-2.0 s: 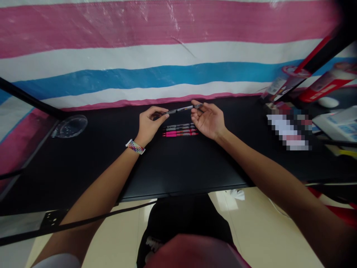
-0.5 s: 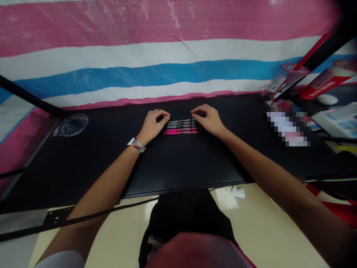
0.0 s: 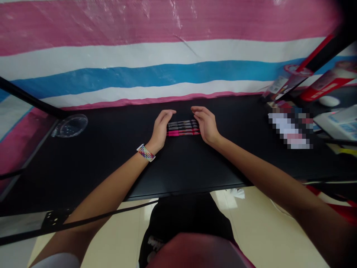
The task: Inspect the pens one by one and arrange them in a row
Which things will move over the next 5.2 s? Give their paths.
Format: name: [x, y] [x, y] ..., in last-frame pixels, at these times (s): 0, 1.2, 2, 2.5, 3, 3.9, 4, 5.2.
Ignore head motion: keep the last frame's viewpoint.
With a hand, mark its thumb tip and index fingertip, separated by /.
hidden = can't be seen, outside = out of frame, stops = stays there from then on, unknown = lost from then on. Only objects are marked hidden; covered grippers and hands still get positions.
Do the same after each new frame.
pink pen: [183, 134] [184, 124] [182, 115] [179, 111] [179, 112] [183, 112] stops
left hand: [171, 112]/[176, 114] [176, 117]/[176, 124] [168, 111]/[170, 123] [172, 113]/[168, 115] [162, 105]/[161, 123] [170, 113]/[169, 119] [168, 111]/[167, 123] [171, 116]/[172, 118]
right hand: [195, 113]/[192, 109] [184, 125]/[181, 125] [190, 115]/[191, 113] [193, 110]/[193, 109] [193, 112]/[193, 108] stops

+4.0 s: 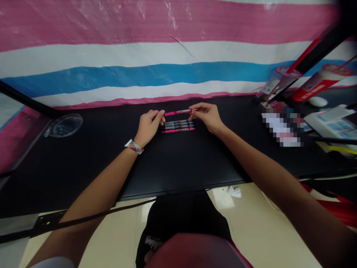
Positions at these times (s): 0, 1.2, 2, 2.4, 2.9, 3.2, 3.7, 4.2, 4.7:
left hand: [164, 111]/[164, 122] [168, 116]/[168, 118] [168, 114]/[167, 111] [169, 113]/[168, 111] [169, 114]/[169, 112] [170, 114]/[169, 112] [168, 115]/[168, 113] [166, 118]/[168, 117] [165, 121]/[168, 121]
right hand: [190, 113]/[190, 109] [189, 113]/[188, 110] [196, 107]/[183, 106] [196, 104]/[183, 104] [197, 103]/[184, 104] [197, 103]/[184, 103] [189, 109]/[187, 108] [190, 118]/[183, 117] [191, 119]/[183, 120]

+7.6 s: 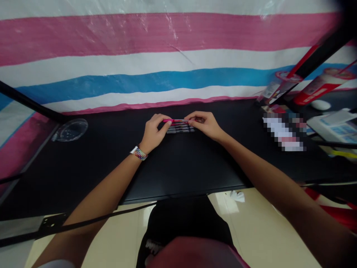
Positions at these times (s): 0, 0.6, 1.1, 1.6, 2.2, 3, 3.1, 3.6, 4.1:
pink pen: [178, 121] [178, 117] stops
left hand: [172, 121]/[173, 123] [172, 120]/[170, 119] [169, 118]/[164, 113] [163, 112]/[163, 124] [158, 110]/[160, 122] [162, 111]/[169, 113] [170, 117]/[167, 108] [168, 116]/[167, 110] [168, 117]/[168, 117]
right hand: [187, 122]/[185, 121] [188, 118]/[187, 114] [190, 116]/[188, 113] [190, 116]/[189, 112] [195, 113]/[194, 109] [189, 117]/[188, 113] stops

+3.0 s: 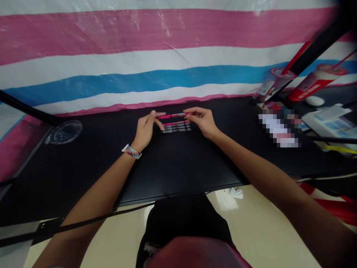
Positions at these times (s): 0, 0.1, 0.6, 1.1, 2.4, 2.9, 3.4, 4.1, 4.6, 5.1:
left hand: [157, 110]/[165, 112] [165, 117]/[163, 107] [164, 115]/[162, 109] [164, 117]/[164, 117] [164, 117]/[164, 116] [164, 116]/[164, 116] [163, 117]/[163, 115] [163, 118]/[165, 117] [162, 120]/[165, 120] [161, 122]/[164, 122]
right hand: [185, 116]/[183, 112] [185, 116]/[183, 112] [184, 116]/[183, 112] [187, 115]/[184, 110] [194, 108]/[183, 106] [194, 108]/[183, 106] [194, 108]/[183, 106] [187, 116]/[180, 116] [188, 118]/[182, 120] [188, 119]/[182, 121]

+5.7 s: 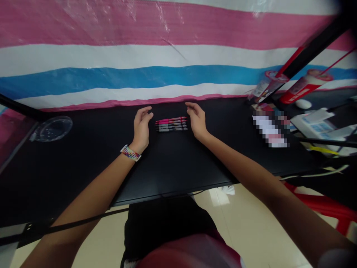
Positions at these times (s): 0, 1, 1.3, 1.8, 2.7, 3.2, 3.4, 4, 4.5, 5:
black and grey pen: [172, 130] [172, 130] [172, 130] [172, 130] [172, 130] [172, 130] [172, 130] [172, 130] [173, 141] [174, 121]
left hand: [151, 115]/[152, 109] [160, 117]/[163, 115] [161, 117]/[163, 116] [160, 116]/[163, 117] [160, 116]/[162, 117] [160, 117]/[163, 117] [161, 119]/[165, 120] [162, 124]/[164, 124] [160, 120]/[162, 120] [169, 122]/[172, 123]
right hand: [188, 110]/[184, 105] [182, 117]/[178, 110] [181, 118]/[177, 111] [182, 116]/[178, 110] [184, 117]/[180, 110] [186, 118]/[181, 112] [187, 120]/[182, 114] [182, 130]/[177, 131] [179, 144]/[176, 143] [179, 122]/[177, 120]

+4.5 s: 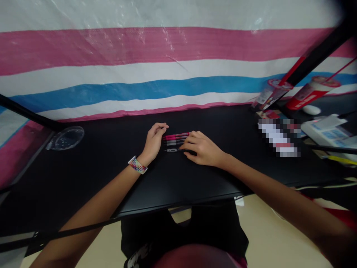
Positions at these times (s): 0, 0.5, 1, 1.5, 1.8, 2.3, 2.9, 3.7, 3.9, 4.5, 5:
black and grey pen: [179, 150] [180, 131] [178, 123] [179, 124] [179, 124] [179, 127] [177, 122] [177, 122] [177, 122] [179, 118] [180, 117]
left hand: [165, 129]/[168, 128] [175, 131]/[177, 131] [169, 127]/[170, 124] [171, 127]/[172, 124] [171, 127]/[172, 124] [170, 126]/[173, 126] [170, 125]/[169, 125] [163, 121]/[162, 124] [164, 124]/[161, 122] [161, 121]/[161, 120] [161, 121]/[161, 119]
right hand: [184, 152]/[181, 151] [185, 131]/[182, 129] [189, 121]/[188, 119] [188, 122]/[188, 121] [187, 122]/[188, 121] [187, 125]/[188, 124] [190, 122]/[190, 120] [191, 121]/[191, 120] [191, 121]/[191, 119] [196, 117]/[198, 115] [198, 116]/[199, 114]

